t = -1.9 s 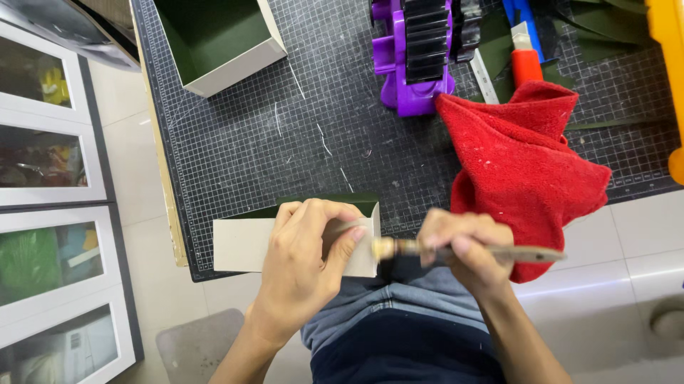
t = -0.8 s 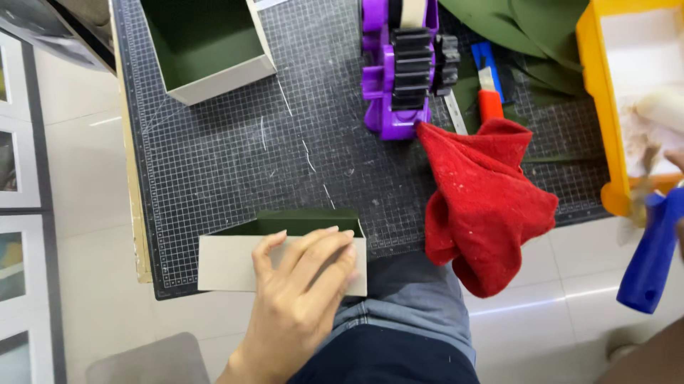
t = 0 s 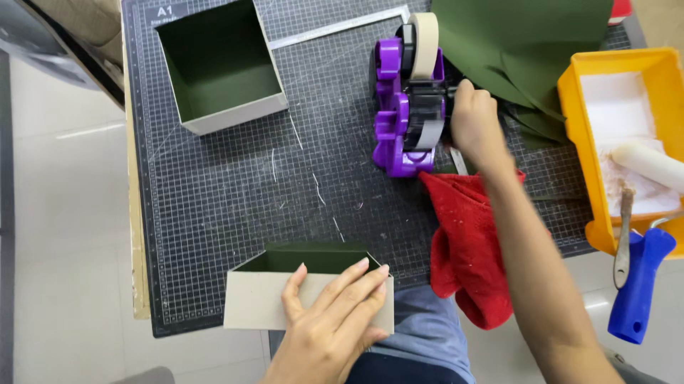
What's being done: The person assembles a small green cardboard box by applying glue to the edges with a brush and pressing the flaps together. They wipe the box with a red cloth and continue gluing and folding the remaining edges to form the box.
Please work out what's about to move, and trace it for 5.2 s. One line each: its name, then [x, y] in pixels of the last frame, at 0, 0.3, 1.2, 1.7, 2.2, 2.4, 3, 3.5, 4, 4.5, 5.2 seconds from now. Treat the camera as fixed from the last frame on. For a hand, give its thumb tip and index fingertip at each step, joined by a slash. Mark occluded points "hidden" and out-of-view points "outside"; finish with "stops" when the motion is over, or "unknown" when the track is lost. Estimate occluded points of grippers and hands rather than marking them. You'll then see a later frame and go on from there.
piece of masking tape: [430, 134] [430, 134] [400, 334] [403, 338] [402, 337] [403, 338] [399, 334] [402, 336] [402, 335] [403, 333] [395, 325]
left hand: [384, 334]/[380, 294] [383, 332]/[377, 293] [386, 348]/[370, 312] [381, 350]/[378, 307] [381, 353]/[379, 308] [382, 354]/[380, 309] [382, 359]/[376, 305] [381, 358]/[378, 306] [380, 354]/[381, 310] [380, 352]/[383, 312] [382, 351]/[379, 305]
right hand: [466, 83]/[455, 110] [459, 95]/[466, 115] [408, 332]/[411, 333] [406, 339]/[409, 339] [405, 339]/[409, 338] [406, 339]/[410, 338] [402, 337]/[411, 339] [405, 339]/[412, 340] [404, 337]/[409, 340] [401, 336]/[407, 339] [386, 349]/[398, 322]

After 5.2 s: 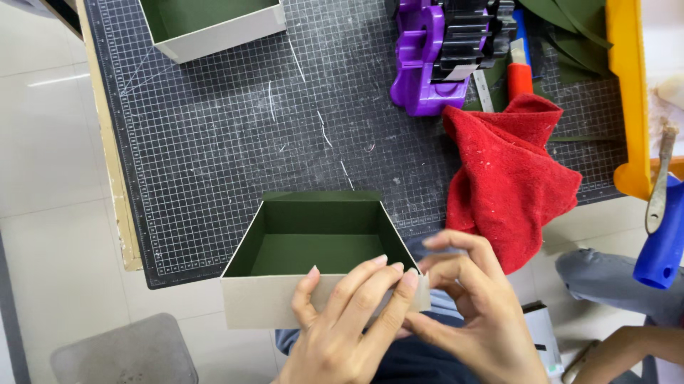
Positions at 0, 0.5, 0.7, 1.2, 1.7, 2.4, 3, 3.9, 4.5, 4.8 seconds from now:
green-lined cardboard box: [320, 261] [319, 261] [322, 263] [326, 258] [332, 251] [340, 242] [344, 241] [351, 247] [353, 248] [314, 207]
piece of masking tape: [421, 293] [421, 299] [421, 298] [414, 288] [417, 268] [421, 255] [422, 252] [418, 258] [397, 252] [327, 125]
left hand: [407, 323]/[408, 276] [409, 326]/[406, 273] [410, 327]/[401, 270] [412, 314]/[420, 259] [431, 248]/[426, 246] [430, 236]/[428, 228] [427, 230]/[419, 200] [430, 281]/[430, 209] [328, 244]/[327, 205] [298, 247]/[290, 227]
right hand: [410, 319]/[424, 290] [413, 296]/[415, 281] [424, 271]/[416, 269] [422, 277]/[411, 284] [426, 247]/[403, 261] [434, 231]/[404, 224] [430, 216]/[407, 232] [416, 239]/[400, 226] [454, 226]/[451, 210] [506, 257]/[485, 213]

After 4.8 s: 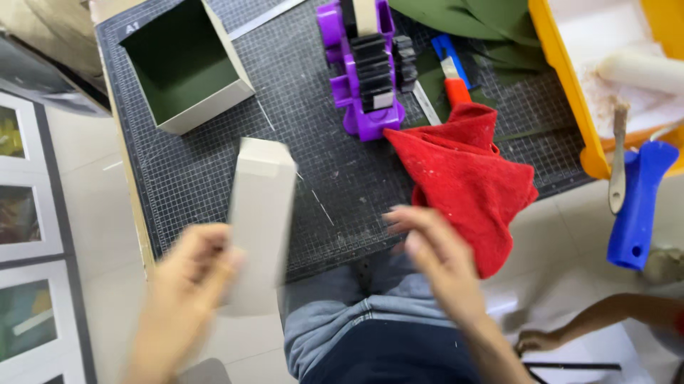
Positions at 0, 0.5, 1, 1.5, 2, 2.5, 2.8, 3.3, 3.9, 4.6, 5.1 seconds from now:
green-lined cardboard box: [260, 226] [361, 262] [364, 280] [362, 277] [348, 311] [297, 235] [307, 252] [290, 266] [294, 265] [297, 263] [300, 263]
red cloth: [466, 181] [466, 181] [466, 181] [466, 181] [466, 181] [463, 193] [379, 210] [370, 236] [373, 238] [377, 235] [378, 239]
left hand: [247, 257]/[244, 243] [431, 294]/[419, 272] [438, 275]/[424, 284] [437, 293]/[425, 281] [315, 303]/[288, 226] [256, 243]/[215, 208] [257, 249]/[227, 209] [247, 252]/[237, 217] [235, 241]/[248, 216] [230, 244]/[244, 214] [238, 240]/[252, 213]
right hand: [414, 244]/[401, 211] [454, 273]/[422, 266] [450, 283]/[415, 276] [453, 279]/[413, 268] [382, 249]/[354, 234] [405, 147]/[413, 139] [314, 224]/[311, 224] [254, 247]/[242, 232] [252, 242]/[244, 234] [270, 239]/[263, 231] [254, 239]/[247, 231]

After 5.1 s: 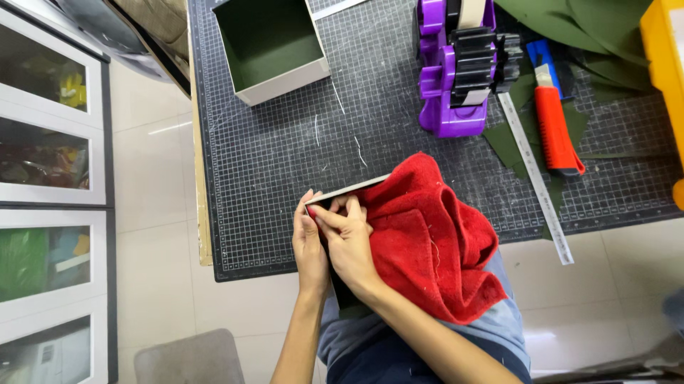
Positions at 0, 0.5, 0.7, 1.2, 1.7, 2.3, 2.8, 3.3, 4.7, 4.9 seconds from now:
green-lined cardboard box: [356, 247] [377, 241] [375, 241] [382, 219] [431, 280] [279, 232] [293, 223] [282, 205] [290, 211] [293, 212]
wooden glue brush: outside outside outside outside outside outside outside [680, 135] [413, 307] [419, 303]
red cloth: [433, 239] [562, 180] [532, 177] [535, 183] stops
piece of masking tape: hidden hidden hidden [381, 295] [295, 255] [211, 217] [237, 179] [223, 169] [225, 180] [227, 180]
left hand: [302, 213]/[313, 189] [311, 210]/[308, 188] [311, 214]/[295, 187] [414, 299]/[353, 316] [386, 333]/[365, 258] [354, 258]/[337, 270] [343, 282]/[313, 275] [329, 256]/[326, 243] [324, 235]/[325, 219] [325, 236]/[327, 219]
right hand: [316, 215]/[310, 206] outside/[668, 101] [594, 122]/[612, 95] [431, 233]/[422, 187] [496, 279]/[458, 266] outside outside outside [461, 304]/[453, 290] [459, 300]/[453, 290]

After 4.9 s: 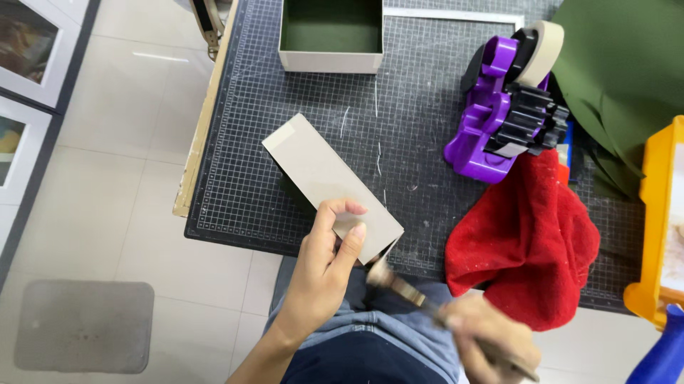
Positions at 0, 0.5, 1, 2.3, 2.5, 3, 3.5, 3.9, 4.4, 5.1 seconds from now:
green-lined cardboard box: [332, 192] [329, 208] [334, 227] [344, 230] [343, 230] [343, 230] [345, 228] [345, 228] [338, 228] [346, 229]
wooden glue brush: [451, 320] [446, 224] [449, 230] [464, 230] [463, 230] [462, 231] [463, 231] outside outside [564, 295]
piece of masking tape: [279, 135] [261, 191] [271, 209] [284, 216] [283, 216] [283, 215] [287, 212] [288, 217] [280, 221] [284, 214]
left hand: [359, 227]/[363, 211] [376, 248]/[363, 208] [385, 279]/[409, 223] [389, 281]/[410, 232] [388, 279]/[409, 232] [393, 283]/[406, 232] [394, 277]/[405, 231] [389, 277]/[398, 233] [391, 278]/[394, 233] [397, 283]/[399, 244]
right hand: [457, 325]/[459, 315] [402, 275]/[423, 222] [385, 280]/[408, 229] [387, 279]/[406, 228] [387, 279]/[406, 228] [388, 279]/[405, 230] [385, 279]/[403, 231] outside outside [543, 302]/[528, 285]

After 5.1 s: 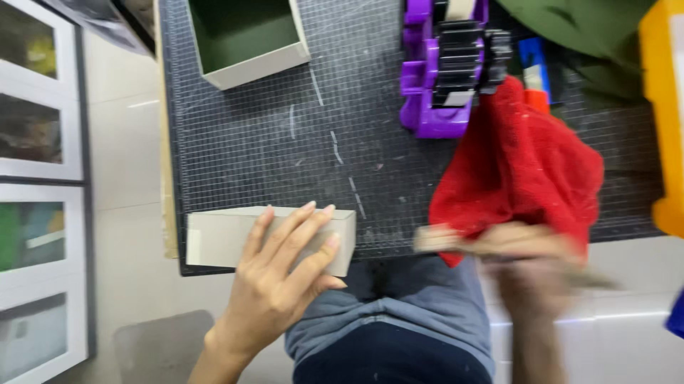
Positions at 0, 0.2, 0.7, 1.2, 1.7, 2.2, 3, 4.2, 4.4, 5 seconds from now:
wooden glue brush: [513, 256] [433, 265] [430, 259] [428, 285] [430, 259] [431, 265] [440, 241] [462, 197] [468, 222] [558, 303]
left hand: [343, 279]/[333, 240] [339, 280]/[333, 239] [331, 274]/[332, 236] [323, 267]/[331, 238] [323, 269]/[332, 239] [325, 270]/[331, 241] [325, 270]/[332, 241] [328, 274]/[327, 252] [326, 272]/[327, 251] [322, 272]/[325, 249]
right hand: [516, 262]/[500, 246] [430, 273]/[419, 259] [429, 274]/[416, 260] [424, 285]/[410, 276] [427, 264]/[414, 253] [425, 267]/[412, 261] [433, 254]/[420, 247] [442, 188]/[428, 197] [439, 211]/[428, 214] [515, 273]/[509, 275]

